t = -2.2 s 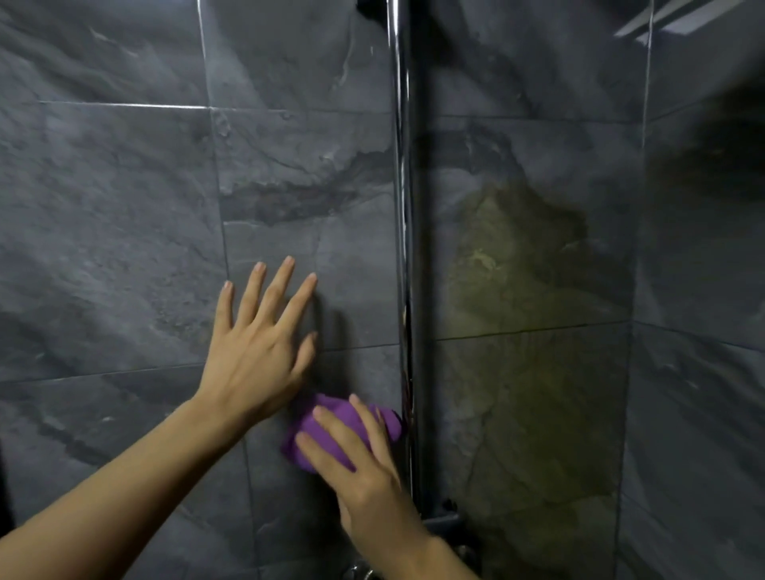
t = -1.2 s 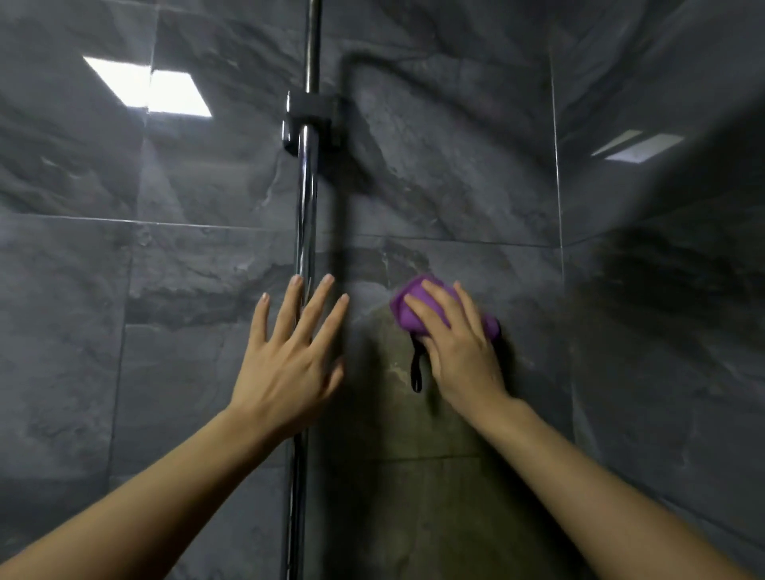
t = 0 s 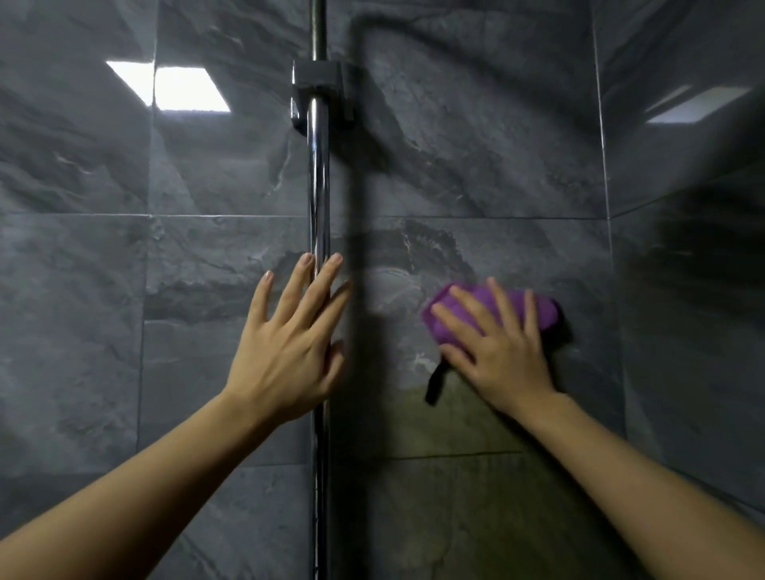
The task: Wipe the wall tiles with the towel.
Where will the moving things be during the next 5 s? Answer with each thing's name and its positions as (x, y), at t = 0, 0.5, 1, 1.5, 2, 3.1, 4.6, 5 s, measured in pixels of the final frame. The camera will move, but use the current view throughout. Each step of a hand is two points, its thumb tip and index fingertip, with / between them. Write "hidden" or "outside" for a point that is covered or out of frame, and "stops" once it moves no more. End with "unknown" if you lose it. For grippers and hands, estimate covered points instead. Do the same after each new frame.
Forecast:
purple towel: (490, 313) (453, 361) (546, 377) (462, 409) (431, 406) (436, 420) (435, 495) (518, 465)
left hand: (342, 345)/(340, 285) (340, 348)/(336, 285) (347, 353)/(343, 292) (328, 401)/(318, 327) (321, 440)/(307, 349) (317, 465)/(305, 366) (361, 516)/(353, 424) (367, 539)/(373, 451)
right hand: (443, 346)/(441, 304) (413, 400)/(404, 358) (498, 401)/(499, 358) (415, 439)/(416, 390) (383, 437)/(382, 387) (387, 454)/(384, 402) (397, 542)/(379, 489) (468, 485)/(474, 436)

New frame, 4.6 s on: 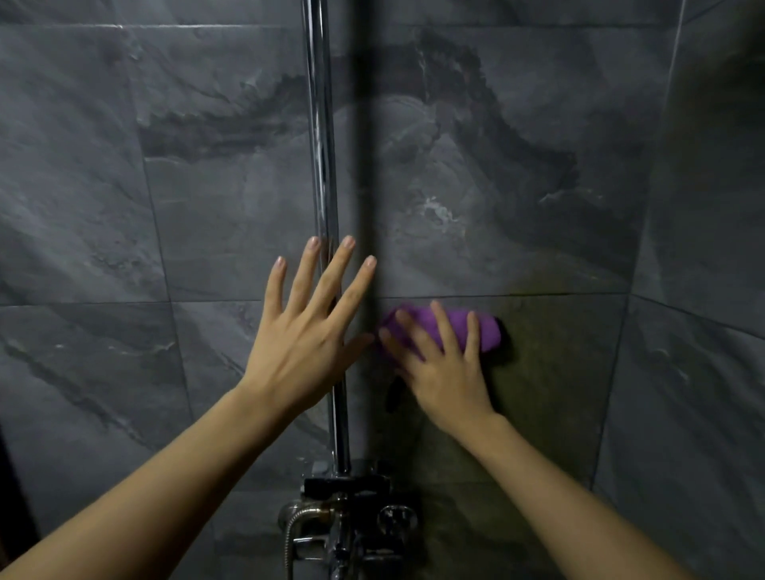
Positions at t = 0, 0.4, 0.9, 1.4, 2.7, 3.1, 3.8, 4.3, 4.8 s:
purple towel: (439, 331) (520, 306) (567, 291) (553, 341) (525, 382) (478, 443) (454, 452) (476, 463) (490, 467)
left hand: (370, 335)/(362, 259) (377, 357)/(382, 286) (396, 335)/(408, 269) (387, 312)/(410, 260) (380, 334)/(403, 288) (343, 407)/(350, 355) (342, 423)/(344, 364) (342, 437)/(350, 374) (389, 463)/(405, 401)
right hand: (403, 366)/(388, 324) (470, 324)/(480, 282) (518, 300)/(536, 257) (508, 354)/(517, 313) (483, 390)/(502, 350) (463, 472)/(437, 431) (455, 490)/(413, 454) (478, 499)/(436, 463) (485, 504)/(449, 465)

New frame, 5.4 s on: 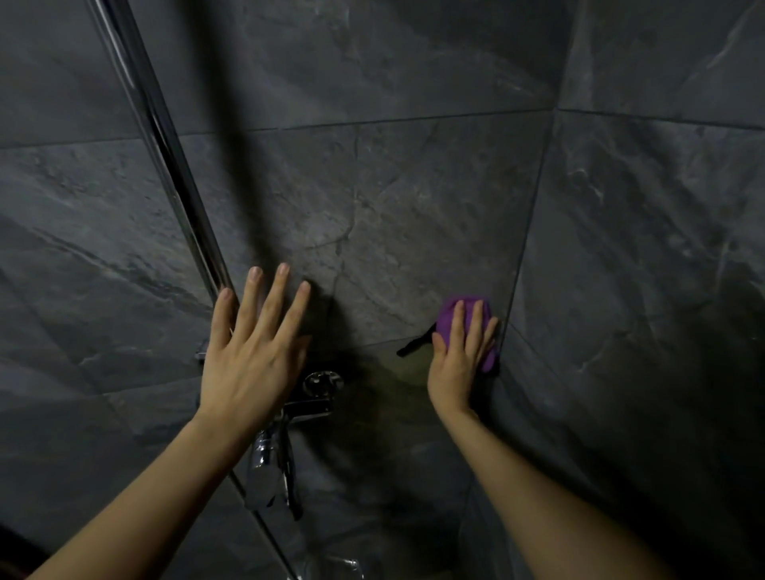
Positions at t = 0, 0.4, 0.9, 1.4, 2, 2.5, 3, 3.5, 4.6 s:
purple towel: (467, 330) (396, 344) (409, 325) (418, 346) (399, 364) (453, 368) (386, 415) (431, 368) (357, 155)
left hand: (302, 337)/(298, 281) (311, 357)/(301, 301) (313, 375)/(311, 319) (336, 405)/(342, 355) (345, 431)/(325, 383) (346, 433)/(326, 383) (336, 438)/(325, 388) (331, 454)/(320, 406) (204, 202)/(145, 96)
right hand: (436, 334)/(458, 305) (381, 371)/(361, 333) (379, 340)/(381, 302) (384, 353)/(396, 323) (369, 372)/(370, 348) (421, 370)/(430, 346) (337, 444)/(338, 410) (404, 375)/(409, 347) (331, 185)/(317, 117)

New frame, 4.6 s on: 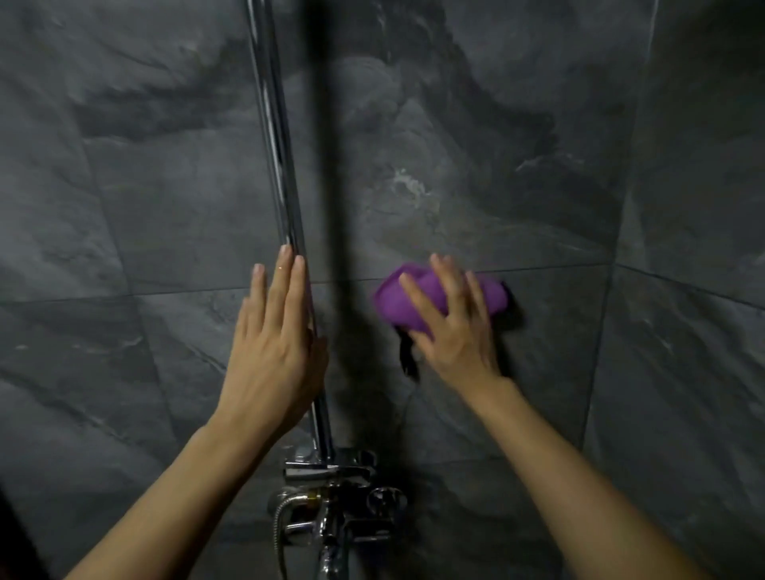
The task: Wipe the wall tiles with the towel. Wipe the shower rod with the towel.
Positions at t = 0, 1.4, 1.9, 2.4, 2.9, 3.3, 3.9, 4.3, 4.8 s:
purple towel: (438, 299) (274, 147) (282, 29) (275, 63) (270, 95) (274, 66) (318, 337) (311, 305) (337, 439)
left hand: (320, 338)/(295, 267) (212, 247)/(172, 160) (228, 168)/(184, 92) (213, 171)/(167, 90) (219, 161)/(172, 70) (225, 183)/(175, 90) (248, 262)/(214, 185) (255, 309)/(229, 240) (304, 375)/(306, 353)
right hand: (413, 320)/(408, 272) (260, 129)/(267, 142) outside (241, 83)/outside (244, 121)/(269, 53) (238, 77)/(280, 23) (287, 356)/(319, 308) (280, 321)/(316, 268) (315, 465)/(329, 409)

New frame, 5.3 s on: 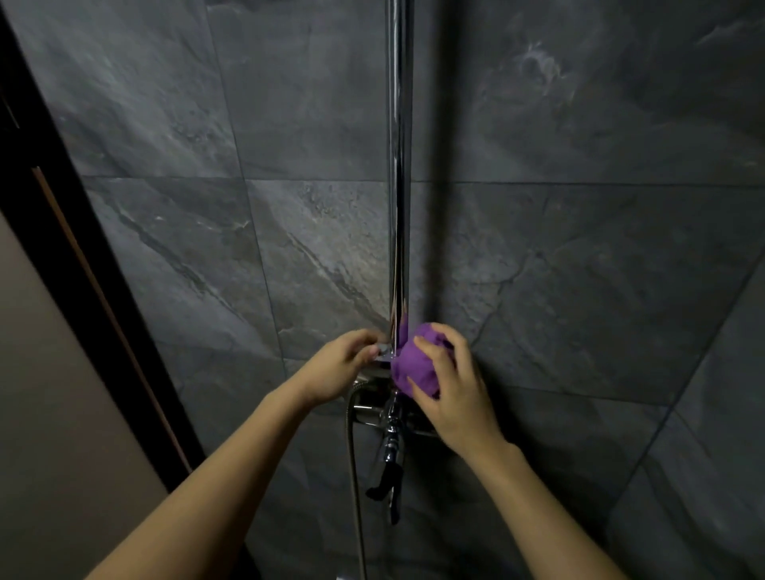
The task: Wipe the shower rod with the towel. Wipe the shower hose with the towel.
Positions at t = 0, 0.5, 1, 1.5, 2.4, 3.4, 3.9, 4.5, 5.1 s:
purple towel: (418, 362) (399, 360) (389, 352) (417, 410) (313, 437) (326, 369) (367, 351) (329, 480) (334, 446)
metal shower hose with shower head: (354, 472) (354, 472) (354, 472) (349, 454) (285, 425) (279, 440) (317, 430) (309, 409) (300, 381)
left hand: (382, 349)/(386, 348) (372, 348)/(388, 343) (366, 357)/(385, 339) (358, 454)/(358, 450) (322, 353)/(308, 376) (267, 470)/(289, 464) (320, 478)/(319, 479) (304, 409)/(306, 415) (286, 343)/(293, 360)
right hand: (409, 382)/(418, 338) (382, 376)/(399, 338) (368, 356)/(393, 329) (409, 398)/(438, 384) (286, 439)/(328, 414) (293, 376)/(321, 357) (330, 355)/(355, 341) (277, 489)/(349, 453) (295, 452)/(343, 423)

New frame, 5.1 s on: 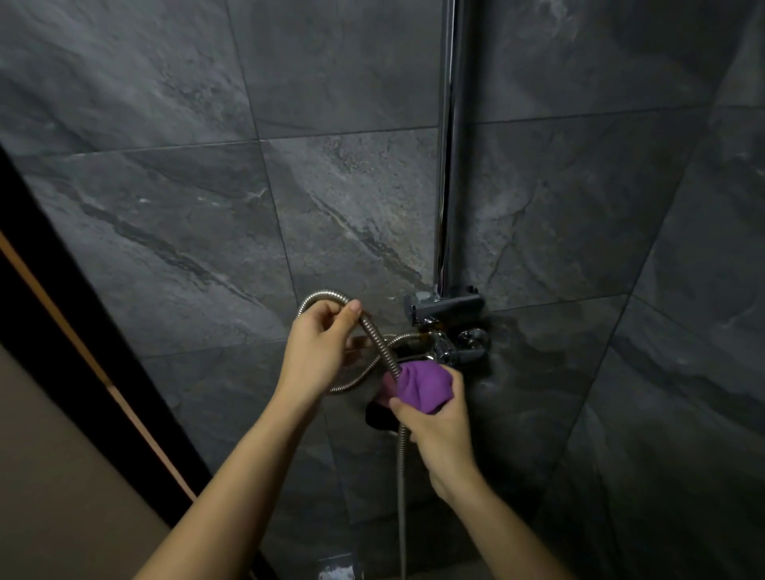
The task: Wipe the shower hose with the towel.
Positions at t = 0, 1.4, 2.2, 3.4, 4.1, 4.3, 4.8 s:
purple towel: (420, 387) (423, 304) (417, 417) (428, 292) (404, 424) (403, 411) (433, 331)
metal shower hose with shower head: (374, 337) (401, 346) (395, 341) (359, 317) (377, 355) (380, 344) (352, 313)
left hand: (356, 302)/(362, 319) (392, 367)/(399, 359) (388, 283)/(382, 310) (388, 399)/(403, 386) (370, 286)/(383, 297) (380, 259)/(388, 270) (327, 339)/(332, 335)
right hand: (384, 405)/(420, 366) (434, 301)/(414, 307) (385, 437)/(409, 400) (402, 311)/(429, 286) (370, 450)/(404, 414) (367, 434)/(403, 403) (404, 350)/(435, 318)

